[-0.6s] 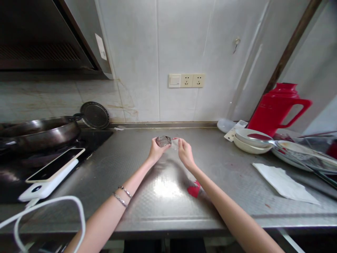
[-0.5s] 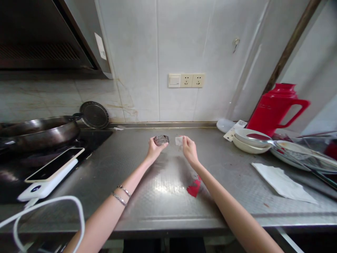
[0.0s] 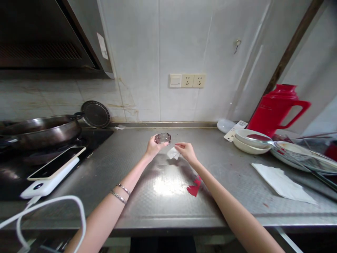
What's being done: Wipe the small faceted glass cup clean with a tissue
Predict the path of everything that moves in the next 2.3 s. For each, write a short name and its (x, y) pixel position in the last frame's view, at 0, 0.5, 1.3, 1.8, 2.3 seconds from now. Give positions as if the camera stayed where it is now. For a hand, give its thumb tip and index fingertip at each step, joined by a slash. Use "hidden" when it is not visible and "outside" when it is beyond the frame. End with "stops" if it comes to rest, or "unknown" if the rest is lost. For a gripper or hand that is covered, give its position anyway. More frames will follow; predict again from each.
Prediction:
small faceted glass cup: (163, 138) (165, 140) (176, 145) (213, 148) (229, 157)
left hand: (168, 142)/(163, 137) (170, 145)/(165, 137) (180, 155)/(176, 139) (217, 161)/(212, 144) (233, 169)/(227, 154)
right hand: (177, 145)/(175, 145) (178, 150)/(174, 145) (179, 154)/(178, 143) (218, 158)/(212, 147) (235, 167)/(227, 156)

